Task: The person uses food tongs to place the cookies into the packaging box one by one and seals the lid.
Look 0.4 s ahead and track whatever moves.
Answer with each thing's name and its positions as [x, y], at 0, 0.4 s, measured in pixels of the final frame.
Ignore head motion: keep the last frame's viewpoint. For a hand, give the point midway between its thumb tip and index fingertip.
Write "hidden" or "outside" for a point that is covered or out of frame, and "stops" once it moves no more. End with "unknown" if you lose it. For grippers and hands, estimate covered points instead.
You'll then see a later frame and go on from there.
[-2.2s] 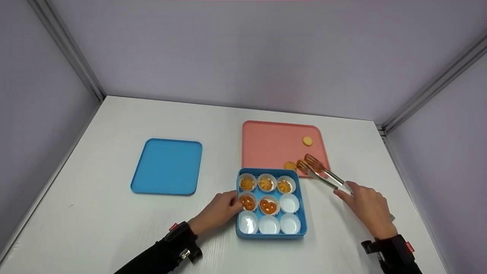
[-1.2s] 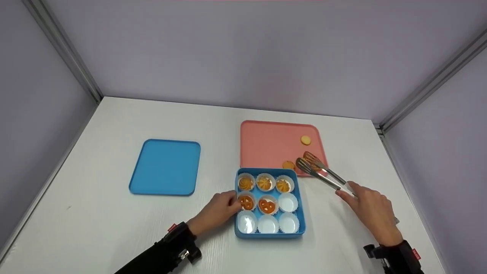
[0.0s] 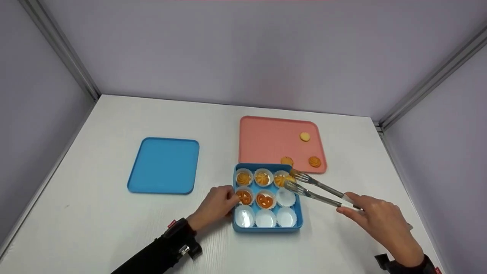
yellow swirl cookie: [290, 181] [286, 191]

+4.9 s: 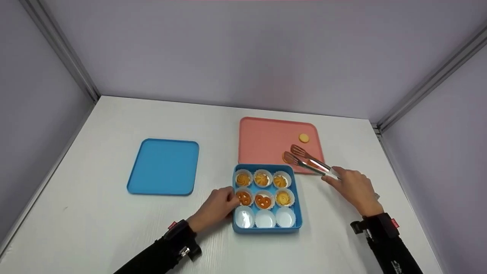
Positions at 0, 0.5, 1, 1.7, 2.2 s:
metal food tongs: [328, 171] [327, 173] [327, 172] [332, 174] [326, 181]
right hand: [327, 175] [327, 176] [327, 177] [331, 178] [325, 185]

